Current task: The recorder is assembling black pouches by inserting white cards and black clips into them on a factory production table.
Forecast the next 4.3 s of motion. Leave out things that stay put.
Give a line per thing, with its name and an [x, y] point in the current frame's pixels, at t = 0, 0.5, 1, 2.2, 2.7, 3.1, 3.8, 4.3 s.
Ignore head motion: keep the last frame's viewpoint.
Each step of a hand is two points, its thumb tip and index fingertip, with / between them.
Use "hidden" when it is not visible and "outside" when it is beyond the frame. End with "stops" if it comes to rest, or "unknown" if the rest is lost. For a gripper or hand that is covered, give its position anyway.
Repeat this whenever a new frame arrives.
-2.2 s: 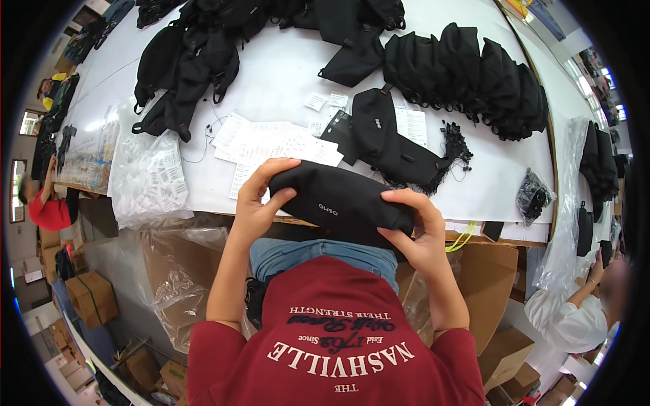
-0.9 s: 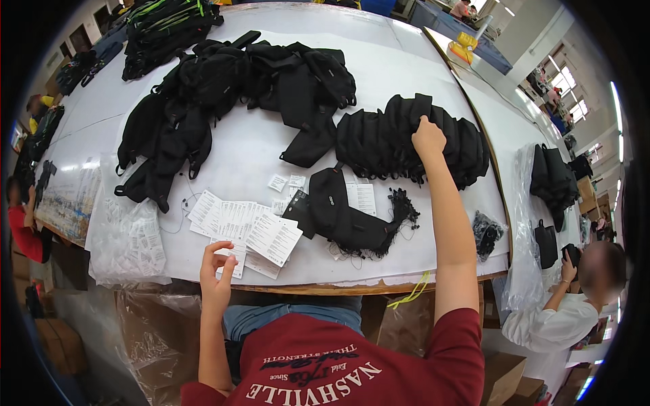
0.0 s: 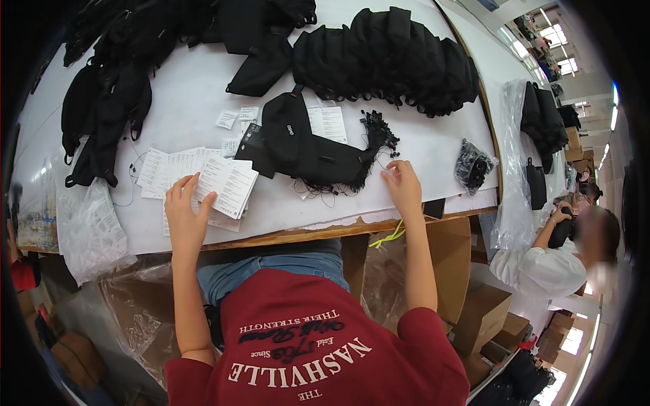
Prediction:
black zip pouch: [285, 132] [285, 132] [285, 132] [285, 132] [285, 132] [285, 132] [290, 125] [291, 119]
white printed card: [226, 185] [222, 186] [258, 219] hidden [285, 225] [278, 253] [341, 229] hidden
black tag card: [253, 147] [253, 147] [253, 147] [283, 219] [276, 235] [289, 249] [324, 209] [322, 218]
black string clip: [384, 162] [404, 170] [394, 160] [310, 207] [303, 209] [301, 227] [336, 201] [327, 203]
left hand: [212, 196]/[197, 176] [204, 195]/[190, 190] [239, 219]/[235, 200] [291, 223]/[283, 214] [287, 230]/[288, 218] [294, 229]/[295, 229] [298, 183]/[307, 178] [286, 70]/[289, 60]
right hand: [385, 174]/[391, 170] [419, 179]/[423, 177] [391, 171]/[395, 169] [307, 211]/[310, 206] [307, 210]/[310, 204] [304, 232]/[307, 228] [343, 208]/[341, 214] [334, 217]/[334, 221]

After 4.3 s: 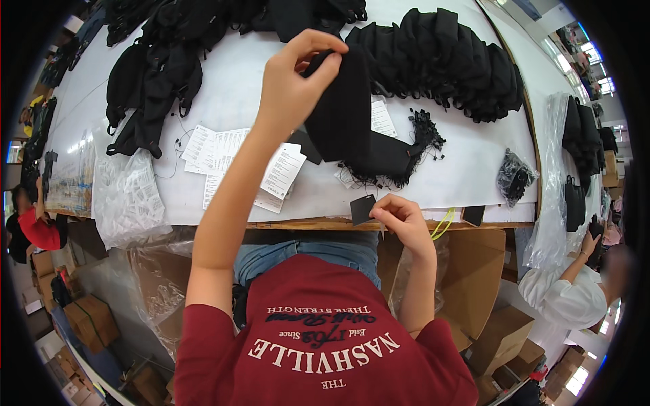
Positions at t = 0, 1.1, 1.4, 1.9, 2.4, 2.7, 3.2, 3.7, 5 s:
black zip pouch: [340, 107] [333, 140] [330, 142] [329, 141] [329, 141] [329, 141] [329, 141] [329, 141] [345, 189]
black tag card: [363, 209] hidden hidden [354, 184] [351, 187] [351, 187] [352, 186] [352, 187] hidden
black string clip: [370, 195] [341, 194] [337, 196] [336, 199] [346, 210] [347, 211] [343, 214] [343, 215] hidden
left hand: [338, 59]/[341, 51] [325, 199]/[325, 193] [324, 197]/[323, 194] [328, 205]/[327, 203] [335, 218]/[330, 215] [337, 221]/[331, 216] [335, 220]/[330, 217] [336, 221]/[332, 218] [320, 202]/[334, 194]
right hand: [375, 209]/[374, 213] [343, 202]/[343, 196] [342, 203]/[343, 198] [378, 196]/[378, 190] [357, 206]/[358, 205] [354, 207]/[352, 207] [351, 209]/[350, 209] [348, 213]/[349, 211] [363, 207]/[373, 203]

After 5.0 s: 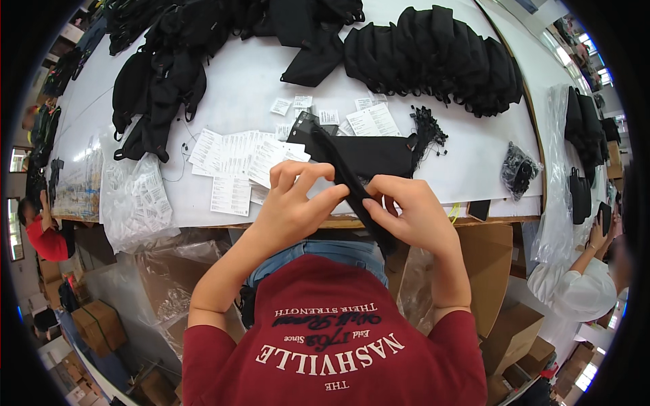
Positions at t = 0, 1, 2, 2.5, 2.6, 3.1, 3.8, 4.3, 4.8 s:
black zip pouch: [350, 186] [327, 184] [335, 239] [334, 238] [332, 234] [326, 231] [336, 201] [312, 159] [295, 171]
white printed card: hidden hidden [392, 180] [370, 177] hidden hidden hidden hidden hidden
black tag card: hidden hidden [383, 166] [379, 171] [360, 181] hidden hidden hidden hidden
small white packet: [328, 118] [328, 118] [328, 118] [328, 118] [328, 118] [328, 118] [326, 124] [326, 156] [298, 174]
left hand: [326, 199]/[339, 190] [310, 200]/[302, 189] [311, 251]/[311, 239] [311, 251]/[310, 239] [309, 248]/[309, 236] [316, 245]/[315, 234] [316, 122]/[314, 114] [293, 172]/[293, 140] [280, 191]/[307, 157]
right hand: [368, 203]/[378, 199] [371, 223]/[362, 192] [391, 166]/[386, 177] [387, 167]/[381, 181] [366, 175]/[365, 184] [334, 246]/[343, 241] [368, 230]/[376, 223] [346, 200]/[355, 190] [330, 207]/[332, 179]

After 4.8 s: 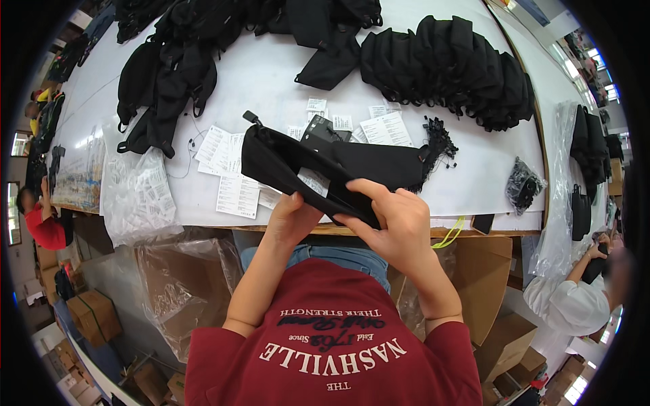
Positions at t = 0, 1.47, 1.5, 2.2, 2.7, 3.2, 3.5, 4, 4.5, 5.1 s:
black zip pouch: [308, 178] [306, 175] [306, 175] [300, 178] [350, 214] [302, 183] [307, 176] [336, 202] [328, 219] [410, 32]
left hand: [293, 198]/[320, 164] [293, 188]/[313, 176] [296, 188]/[315, 176] [289, 177]/[307, 168] [349, 232]/[356, 203] [297, 177]/[315, 173] [294, 168]/[302, 159] [298, 202]/[288, 156] [298, 220]/[290, 199] [246, 208]/[256, 200]
right hand: [343, 218]/[348, 190] [336, 221]/[336, 197] [336, 221]/[336, 196] [362, 212]/[350, 205] [391, 173]/[400, 162] [337, 252]/[345, 243] [342, 244]/[333, 208] [380, 224]/[392, 181] [388, 213]/[389, 194] [424, 39]/[420, 42]

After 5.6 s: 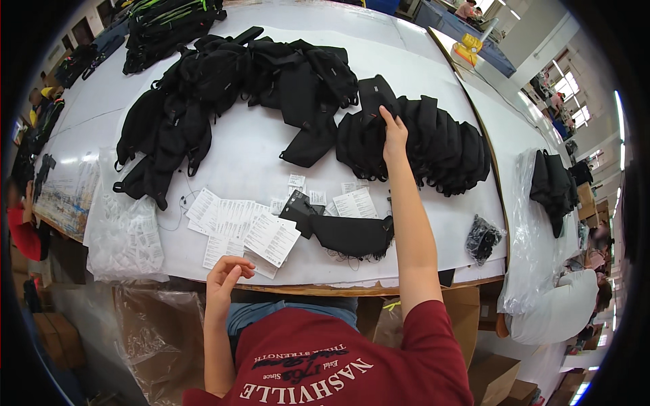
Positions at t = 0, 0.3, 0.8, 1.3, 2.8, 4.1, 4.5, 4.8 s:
black zip pouch: [377, 100] [382, 115] [372, 111] [400, 106] [383, 120] stops
black string clip: hidden hidden hidden hidden hidden [415, 233] [442, 251] [432, 250]
left hand: [238, 267]/[246, 264] [248, 265]/[257, 263] [255, 267]/[264, 267] [267, 272]/[274, 274] [425, 398]/[426, 382] [363, 395]/outside outside [286, 239]/[272, 209]
right hand: [381, 108]/[381, 108] [381, 114]/[384, 118] [373, 116]/[375, 114] [402, 123]/[417, 113] [421, 175]/[420, 165] [417, 243]/[422, 241] [445, 257]/[449, 252] [431, 253]/[437, 249]

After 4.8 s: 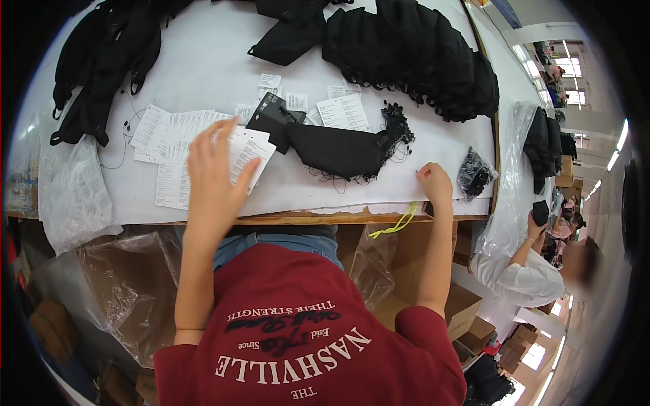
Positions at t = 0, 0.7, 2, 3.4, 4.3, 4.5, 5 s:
black zip pouch: [335, 151] [335, 151] [335, 151] [335, 151] [335, 151] [335, 151] [326, 142]
white printed card: [252, 154] [271, 187] [286, 236] hidden hidden hidden hidden
black tag card: [269, 119] [269, 119] [283, 258] [312, 203] [311, 194] [313, 205] [328, 209]
black string clip: [418, 174] [318, 186] [302, 207] [334, 193] [321, 202] [333, 194] [329, 197]
left hand: [254, 160]/[235, 121] [267, 181]/[251, 169] [292, 205]/[293, 203] [312, 239]/[309, 225] [316, 207]/[314, 203] [325, 192]/[326, 184] [309, 191]/[312, 181]
right hand: [417, 177]/[423, 173] [319, 187]/[322, 185] [309, 210]/[312, 208] [342, 190]/[338, 195] [325, 209]/[320, 209] [333, 209]/[329, 208] [343, 201]/[344, 198]

